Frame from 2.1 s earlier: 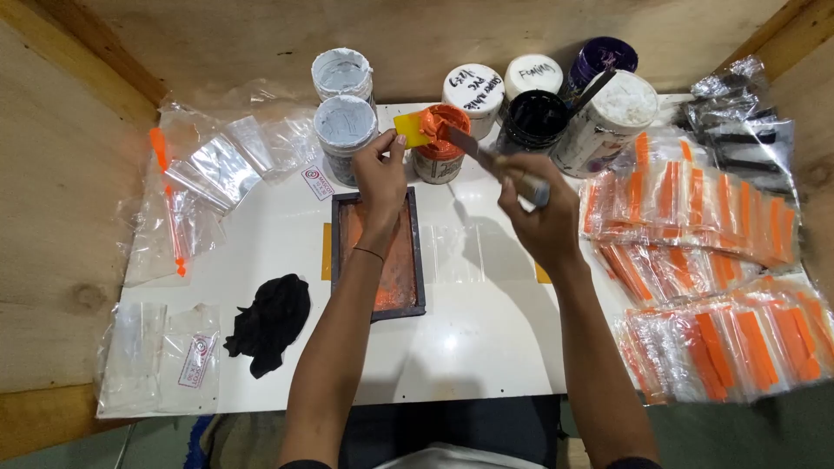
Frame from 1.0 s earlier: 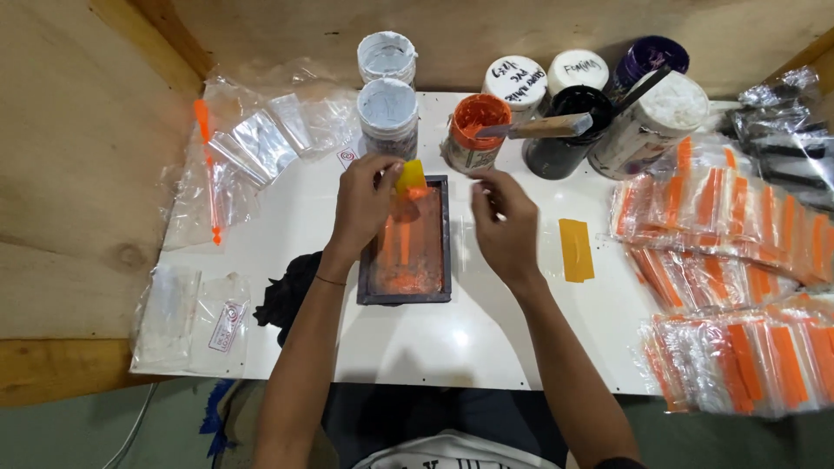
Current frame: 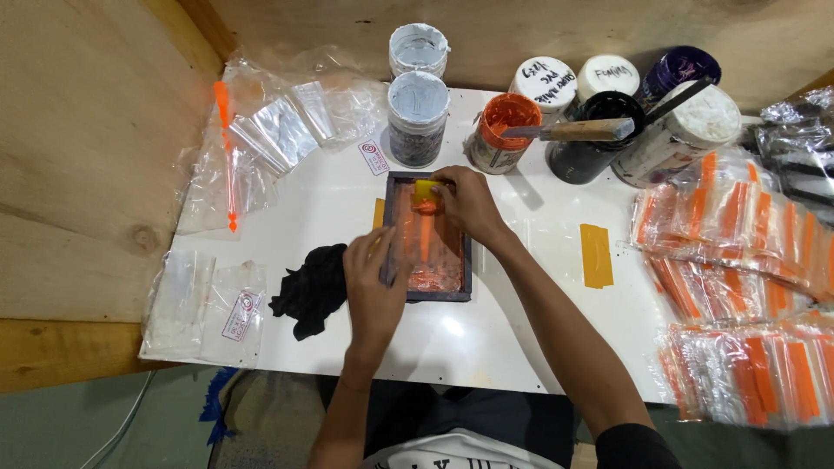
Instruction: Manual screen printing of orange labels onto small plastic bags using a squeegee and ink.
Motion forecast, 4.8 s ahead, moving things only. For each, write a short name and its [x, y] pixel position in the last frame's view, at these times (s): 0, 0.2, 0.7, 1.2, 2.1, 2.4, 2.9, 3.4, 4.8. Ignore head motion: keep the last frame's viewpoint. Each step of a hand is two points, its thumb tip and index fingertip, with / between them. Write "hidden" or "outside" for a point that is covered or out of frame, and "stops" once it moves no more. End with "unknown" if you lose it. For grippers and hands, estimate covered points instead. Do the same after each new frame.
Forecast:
small yellow squeegee: [425, 194] [427, 193] [424, 192] [424, 205] [422, 245] [422, 265] [433, 227] [423, 196] [417, 185]
left hand: [415, 260]/[394, 228] [428, 293]/[391, 255] [430, 295]/[387, 263] stops
right hand: [433, 186]/[429, 178] [435, 185]/[429, 177] [429, 191]/[428, 187] [427, 219]/[423, 203] [432, 255]/[424, 246] [439, 274]/[424, 267] [448, 224]/[436, 217] [428, 205]/[423, 193] [423, 198]/[417, 184]

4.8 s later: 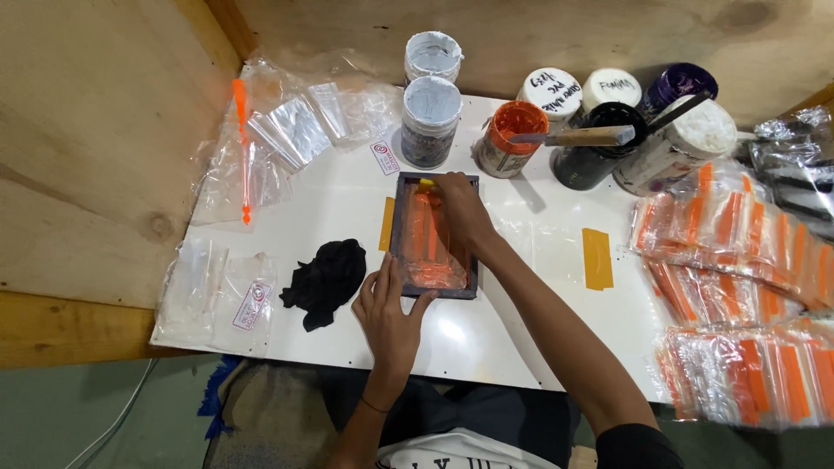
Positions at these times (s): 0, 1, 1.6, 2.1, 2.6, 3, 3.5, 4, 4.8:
small yellow squeegee: [427, 185] [434, 257] [438, 199] [438, 244] [438, 250] [449, 188] [448, 231] [431, 248] [427, 226]
right hand: [433, 198]/[427, 183] [443, 273]/[431, 261] [451, 209]/[438, 198] [446, 254]/[438, 244] [452, 265]/[440, 254] [459, 199]/[451, 184] [459, 235]/[451, 236] [443, 253]/[433, 249] [440, 234]/[430, 229]

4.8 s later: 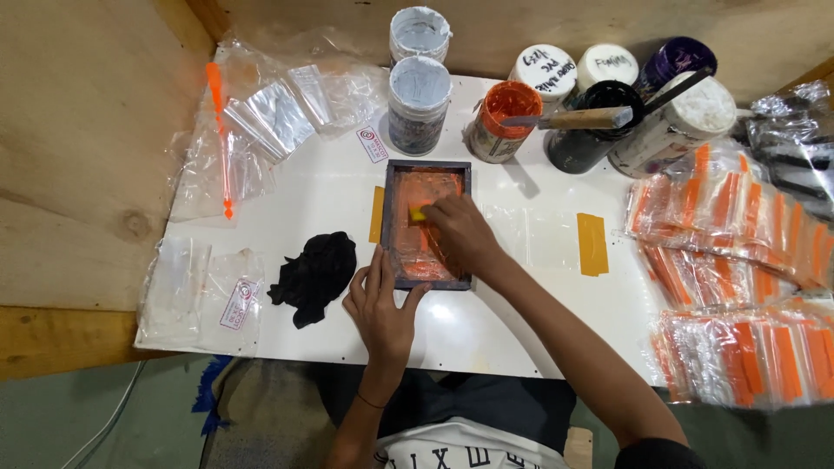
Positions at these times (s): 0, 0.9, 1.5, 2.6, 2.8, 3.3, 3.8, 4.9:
small yellow squeegee: [418, 215] [426, 186] [423, 224] [427, 174] stops
left hand: [430, 286]/[389, 256] [430, 286]/[387, 254] [431, 286]/[389, 255] [431, 288]/[388, 256] [431, 288]/[388, 256] [411, 292]/[404, 276] stops
right hand: [432, 223]/[422, 218] [436, 188]/[424, 183] [433, 237]/[423, 227] [436, 168]/[432, 157] [445, 163]/[448, 148] [505, 234]/[500, 220] [516, 232]/[514, 212] [483, 243]/[481, 221]

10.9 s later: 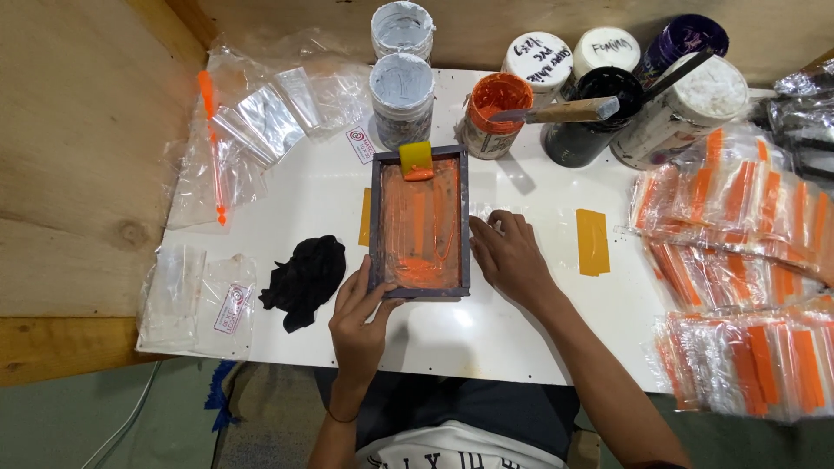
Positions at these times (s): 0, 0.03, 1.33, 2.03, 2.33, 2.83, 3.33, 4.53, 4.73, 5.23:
small yellow squeegee: [416, 160] [416, 160] [416, 160] [416, 160] [416, 160] [416, 160] [416, 160] [416, 160] [416, 160] [461, 179]
dark screen printing frame with orange-inked mesh: [420, 223] [421, 222] [481, 220] [476, 224] [469, 226] stops
left hand: [401, 297]/[394, 285] [401, 297]/[395, 285] [408, 264]/[408, 252] [392, 243]/[399, 228] [391, 243]/[397, 230] [392, 243]/[397, 229] [391, 243]/[396, 231] [466, 310]/[486, 292] stops
right hand: [475, 240]/[469, 222] [475, 240]/[469, 223] [520, 218]/[527, 200] [516, 222]/[521, 204] [508, 225]/[516, 208] [502, 231]/[511, 212] [500, 229]/[508, 213] [516, 220]/[517, 205] [500, 204]/[501, 191] [478, 174]/[475, 169]

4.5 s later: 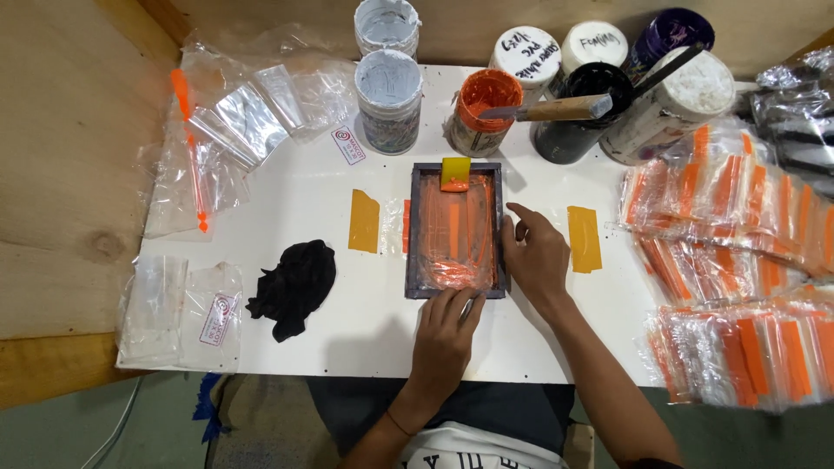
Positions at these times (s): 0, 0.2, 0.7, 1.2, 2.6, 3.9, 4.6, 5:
small yellow squeegee: [455, 175] [455, 175] [453, 179] [456, 220] [463, 198] [433, 187] [441, 245] [448, 250]
left hand: [460, 313]/[480, 295] [462, 314]/[479, 295] [467, 315]/[480, 298] [470, 316]/[481, 295] [479, 316]/[482, 297] [468, 317]/[477, 297] stops
right hand: [508, 220]/[509, 205] [492, 205]/[493, 191] [468, 174]/[466, 169] [463, 239]/[451, 224] [474, 200]/[468, 200] [456, 189]/[444, 180] [459, 256]/[449, 239] [462, 271]/[452, 243]

